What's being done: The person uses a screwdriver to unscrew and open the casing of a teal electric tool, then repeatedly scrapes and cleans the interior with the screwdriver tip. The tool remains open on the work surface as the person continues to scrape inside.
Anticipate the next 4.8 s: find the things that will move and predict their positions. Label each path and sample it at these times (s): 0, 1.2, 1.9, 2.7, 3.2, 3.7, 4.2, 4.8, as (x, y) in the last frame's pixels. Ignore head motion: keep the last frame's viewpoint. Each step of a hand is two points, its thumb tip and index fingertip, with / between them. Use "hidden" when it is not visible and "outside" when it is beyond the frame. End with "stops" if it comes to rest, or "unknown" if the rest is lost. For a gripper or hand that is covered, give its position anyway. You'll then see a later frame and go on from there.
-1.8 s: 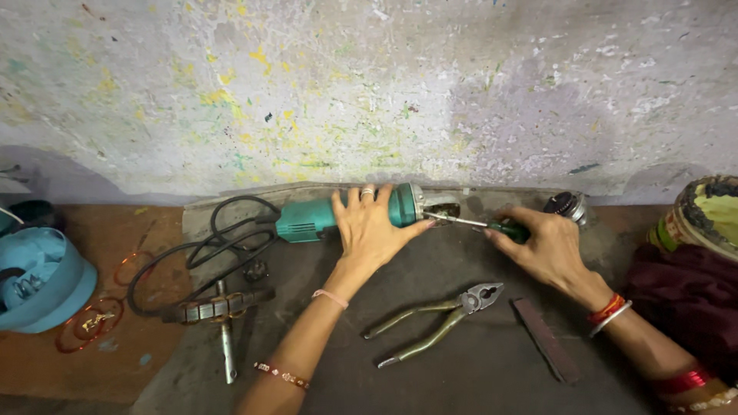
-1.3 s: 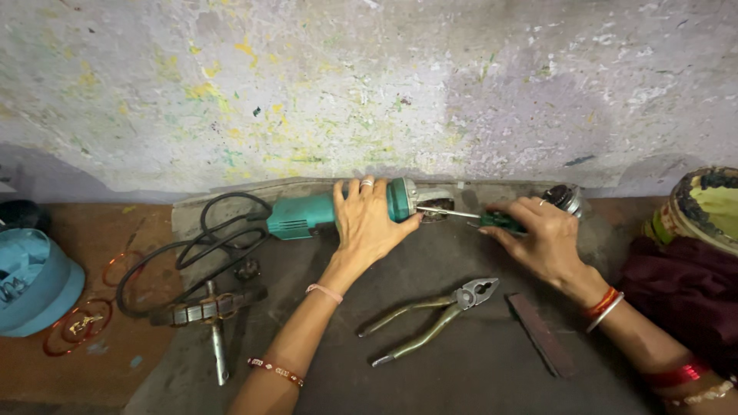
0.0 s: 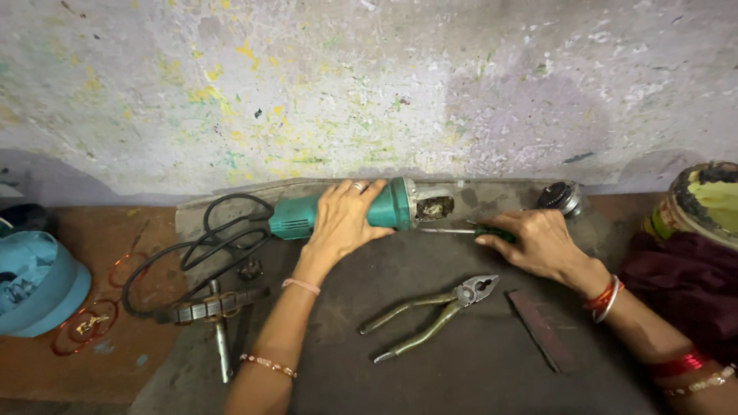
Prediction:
green-handled screwdriver: (473, 232) (487, 222) (490, 220) (507, 194) (524, 199) (496, 251) (490, 262) (490, 262)
left hand: (390, 236)/(380, 179) (389, 229)/(372, 176) (383, 232)/(374, 182) (386, 235)/(373, 184) (383, 228)/(370, 185) (390, 222)/(369, 180) (391, 229)/(370, 188) (414, 229)/(388, 179)
right hand: (482, 242)/(486, 223) (494, 229)/(501, 213) (489, 232)/(494, 213) (516, 197)/(511, 194) (518, 199)/(527, 192) (496, 251)/(506, 244) (462, 213)/(465, 197) (479, 181)/(481, 177)

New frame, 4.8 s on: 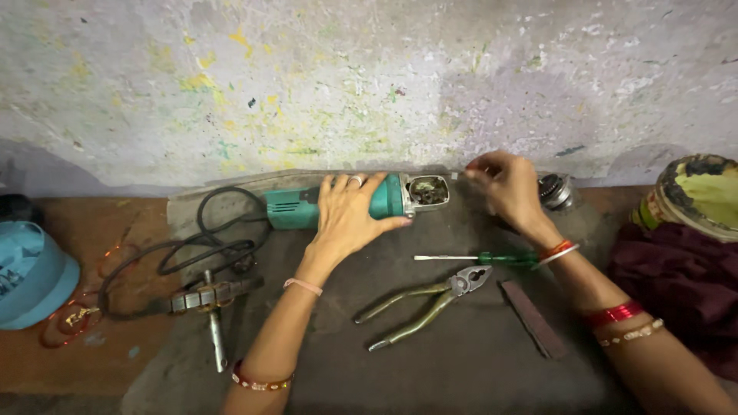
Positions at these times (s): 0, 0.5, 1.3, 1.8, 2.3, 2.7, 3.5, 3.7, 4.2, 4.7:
right hand: (472, 175)/(474, 170) (424, 200)/(431, 193) (421, 200)/(425, 193) (429, 226)/(429, 183) (418, 204)/(423, 191) (416, 205)/(421, 198) (417, 201)/(420, 196) (417, 206)/(419, 197) (412, 203)/(416, 198) (434, 202)/(427, 194)

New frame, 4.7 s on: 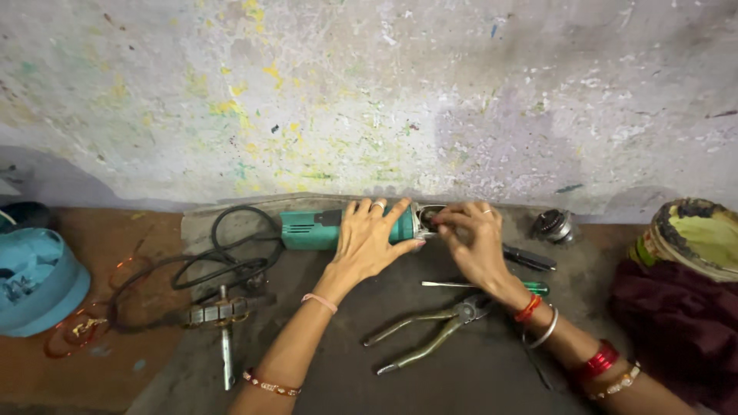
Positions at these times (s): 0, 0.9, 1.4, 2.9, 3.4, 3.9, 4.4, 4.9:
green-handled screwdriver: (475, 286) (475, 286) (492, 274) (486, 216) stops
right hand: (444, 229)/(437, 221) (476, 268)/(470, 250) (499, 297)/(494, 277) (502, 237)/(492, 222) (490, 239)/(487, 221) (488, 236)/(484, 213) (483, 241)/(485, 222) (493, 245)/(490, 229)

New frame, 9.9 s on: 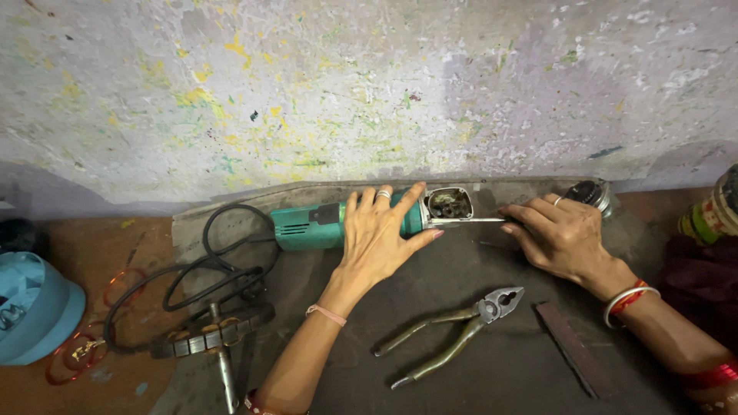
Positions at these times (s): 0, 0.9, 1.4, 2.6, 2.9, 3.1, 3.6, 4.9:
right hand: (505, 225)/(505, 210) (501, 229)/(505, 209) (500, 243)/(507, 209) (509, 225)/(509, 200) (519, 227)/(514, 204) (511, 223)/(513, 202) (506, 226)/(506, 201) (514, 222)/(519, 196)

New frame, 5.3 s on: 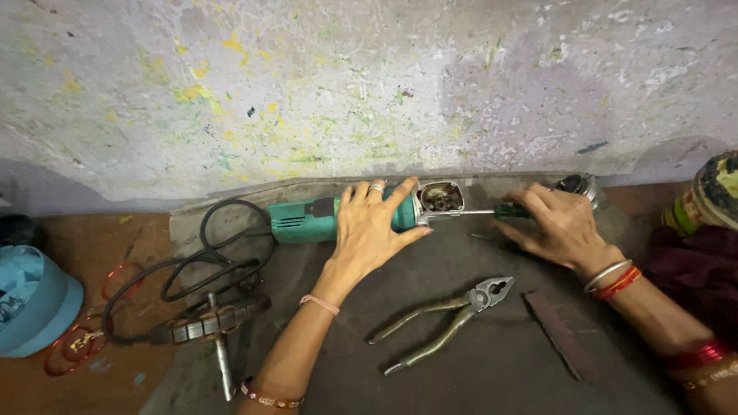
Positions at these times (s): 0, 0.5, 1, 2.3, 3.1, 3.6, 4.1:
left hand: (429, 231)/(413, 177) (428, 231)/(412, 176) (427, 232)/(412, 177) (426, 229)/(413, 175) (426, 228)/(412, 174) (424, 224)/(413, 179) (420, 217)/(409, 178)

